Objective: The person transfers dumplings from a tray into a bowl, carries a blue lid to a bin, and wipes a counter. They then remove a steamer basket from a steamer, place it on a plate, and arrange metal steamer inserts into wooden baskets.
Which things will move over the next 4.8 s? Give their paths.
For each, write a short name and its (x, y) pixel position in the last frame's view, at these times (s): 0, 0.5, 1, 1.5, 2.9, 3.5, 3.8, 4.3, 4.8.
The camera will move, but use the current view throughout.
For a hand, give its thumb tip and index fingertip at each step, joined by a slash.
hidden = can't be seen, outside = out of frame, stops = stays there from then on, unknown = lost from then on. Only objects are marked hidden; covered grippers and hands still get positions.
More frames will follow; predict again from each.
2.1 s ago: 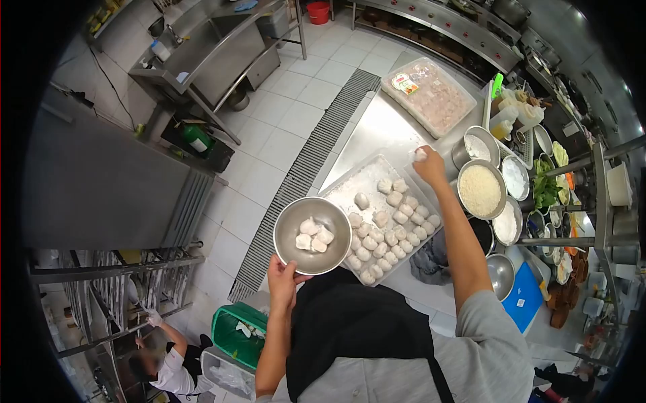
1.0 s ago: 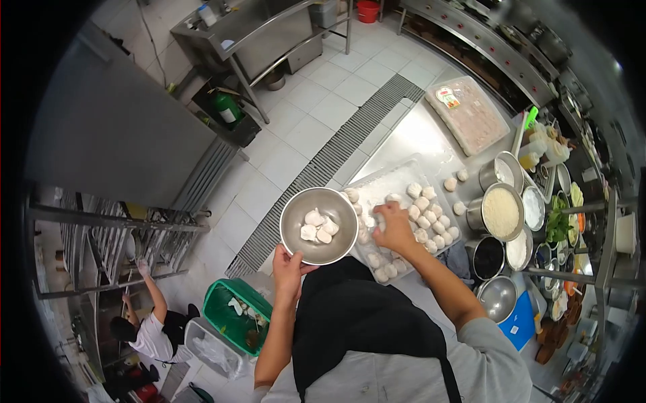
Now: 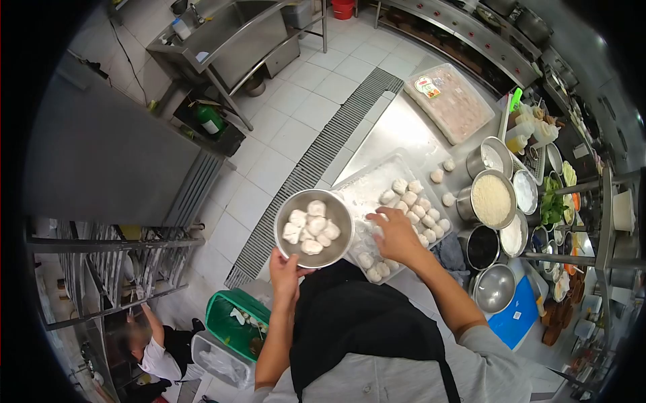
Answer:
steel mixing bowl: (314, 229) (284, 238) (314, 223) (322, 220) (357, 221) (346, 207) (348, 176) (382, 129) (408, 135)
handful of white dumplings: hidden (344, 213) (376, 203) (340, 210) hidden hidden hidden hidden hidden
left hand: (297, 252)/(294, 246) (270, 264)/(265, 258) (293, 246)/(291, 240) (305, 243)/(300, 241) (337, 236)/(331, 235) (326, 224)/(323, 218) (330, 191)/(327, 188) (366, 129)/(362, 127) (387, 128)/(378, 116)
right hand: (375, 231)/(369, 215) (356, 229)/(340, 208) (372, 205)/(373, 188) (380, 219)/(383, 202) (370, 229)/(369, 206) (402, 214)/(409, 191) (385, 218)/(383, 203) (411, 196)/(412, 189) (410, 109)/(421, 103)

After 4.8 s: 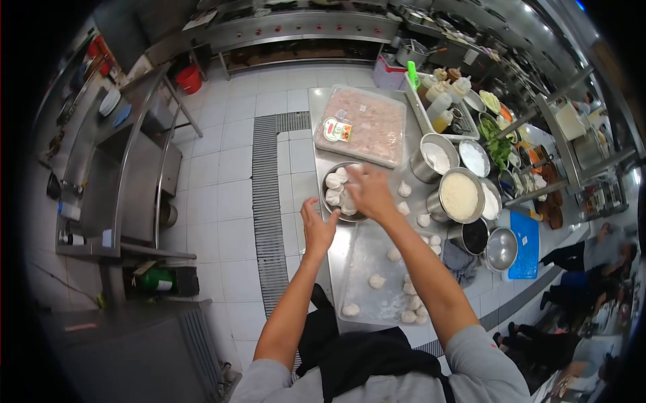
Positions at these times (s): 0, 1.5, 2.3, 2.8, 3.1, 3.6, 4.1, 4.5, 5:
clump of white dumplings: hidden hidden hidden (360, 194) (373, 247) (377, 271) (385, 288) (386, 283) (357, 222)
left hand: (340, 212)/(321, 202) (356, 159)/(353, 171) (364, 159)/(359, 171) (353, 168)/(354, 175) (370, 233)/(383, 228) (367, 247)/(379, 249) (378, 247)/(396, 251) (385, 251)/(395, 264) (374, 221)/(361, 208)
right hand: (353, 183)/(357, 166) (368, 167)/(369, 171) (377, 167)/(376, 174) (403, 193)/(401, 190) (421, 267)/(431, 254) (425, 284)/(436, 263) (395, 283)/(397, 265) (392, 277)/(394, 262) (389, 217)/(390, 206)

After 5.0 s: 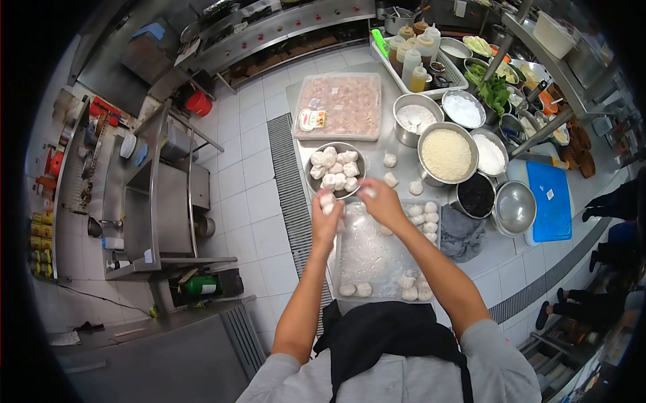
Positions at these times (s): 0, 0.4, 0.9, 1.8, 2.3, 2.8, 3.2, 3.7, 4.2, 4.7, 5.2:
clump of white dumplings: (327, 203) (328, 172) (336, 171) hidden hidden hidden hidden hidden hidden hidden hidden
pair of white dumplings: (355, 290) (355, 290) (355, 290) (355, 290) (355, 290) (355, 290) (355, 290) (355, 290) (364, 290) (371, 280) (375, 276)
left hand: (342, 198)/(331, 188) (347, 172)/(328, 155) (346, 177)/(326, 154) (337, 172)/(336, 158) (334, 178)/(337, 155) (348, 175)/(336, 147) (355, 180)/(350, 148) (342, 186)/(325, 157) (360, 296)/(370, 281) (365, 284)/(374, 271) (367, 281)/(374, 266)
right hand: (359, 192)/(361, 180) (356, 183)/(358, 173) (383, 195)/(383, 183) (350, 192)/(340, 183) (349, 191)/(337, 188) (347, 192)/(344, 189) (410, 218)/(411, 209) (407, 187)/(412, 171) (405, 228)/(401, 210) (402, 248)/(406, 230) (427, 251)/(427, 235)

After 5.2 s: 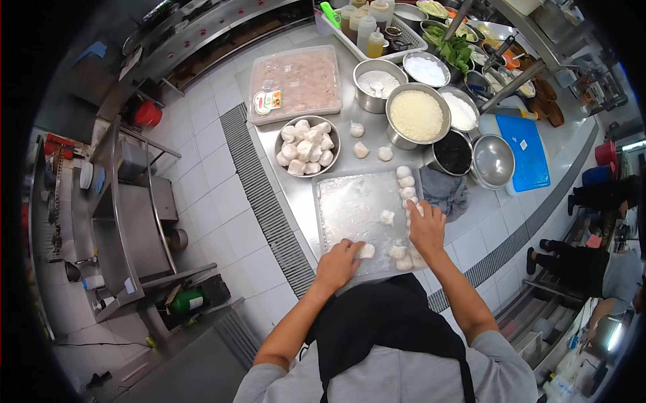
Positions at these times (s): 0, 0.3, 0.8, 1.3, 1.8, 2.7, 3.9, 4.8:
pair of white dumplings: (364, 252) (358, 247) (349, 239) (344, 237) (323, 233) (306, 133) hidden hidden
left hand: (358, 260)/(361, 242) (367, 258)/(375, 242) (356, 248)/(357, 234) (344, 225)/(348, 215) (323, 223)/(324, 210) (310, 131)/(302, 112) (312, 176)/(305, 163) (321, 152)/(317, 139)
right hand: (414, 216)/(410, 200) (393, 224)/(392, 209) (364, 232)/(353, 217) (331, 133)/(333, 127) (313, 107)/(317, 107) (319, 159)/(322, 142) (349, 168)/(353, 151) (325, 140)/(323, 116)

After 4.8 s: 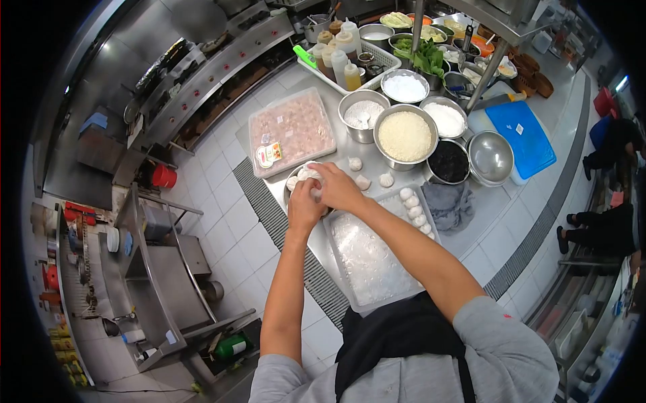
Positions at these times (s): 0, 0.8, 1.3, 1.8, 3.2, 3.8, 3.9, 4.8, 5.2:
steel mixing bowl: (491, 157) (491, 157) (491, 155) (506, 153) (462, 233) (360, 243) stops
handful of white dumplings: hidden (329, 232) (355, 263) (378, 278) (468, 224) (359, 244) (359, 244) hidden hidden
left hand: (323, 194)/(316, 183) (321, 213)/(326, 210) (348, 245)/(354, 243) (387, 261)/(385, 254) (479, 242)/(482, 230) (424, 274)/(423, 259) (423, 269)/(424, 255) (345, 225)/(347, 229) (355, 233)/(343, 226)
right hand: (323, 183)/(316, 162) (368, 215)/(363, 198) (501, 162)/(513, 152) (523, 150)/(525, 142) (481, 232)/(488, 227) (407, 220)/(406, 204) (405, 213)/(399, 199) (348, 246)/(346, 231) (348, 244)/(354, 224)

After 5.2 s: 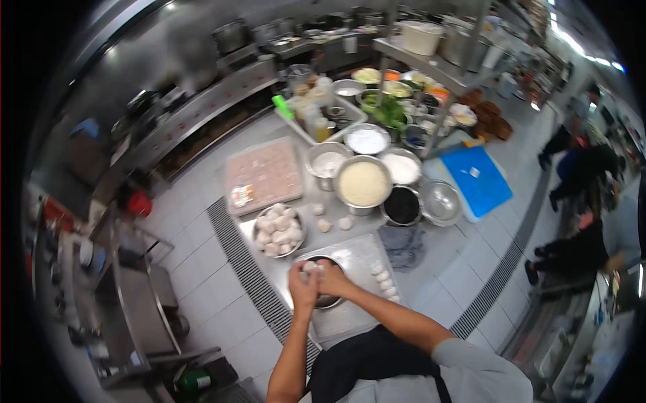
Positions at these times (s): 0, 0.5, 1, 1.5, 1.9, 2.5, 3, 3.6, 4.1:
handful of white dumplings: (311, 268) (319, 283) (310, 285) (319, 280) (319, 280) (319, 280) hidden hidden hidden
handful of white dumplings: hidden hidden hidden hidden (359, 268) (354, 263) (311, 276) (319, 267) hidden
left hand: (315, 267)/(305, 262) (325, 290)/(310, 276) (301, 285)/(303, 285) (358, 315)/(359, 301) (365, 285)/(366, 263) (355, 276)/(354, 270) (311, 280)/(311, 285) (379, 315)/(379, 300) (362, 301)/(361, 289)
right hand: (310, 280)/(316, 262) (311, 272)/(311, 269) (310, 279)/(315, 276) (374, 301)/(369, 281) (367, 288)/(363, 275) (350, 261)/(355, 248) (314, 284)/(314, 282) (397, 313)/(383, 301) (374, 277)/(379, 274)

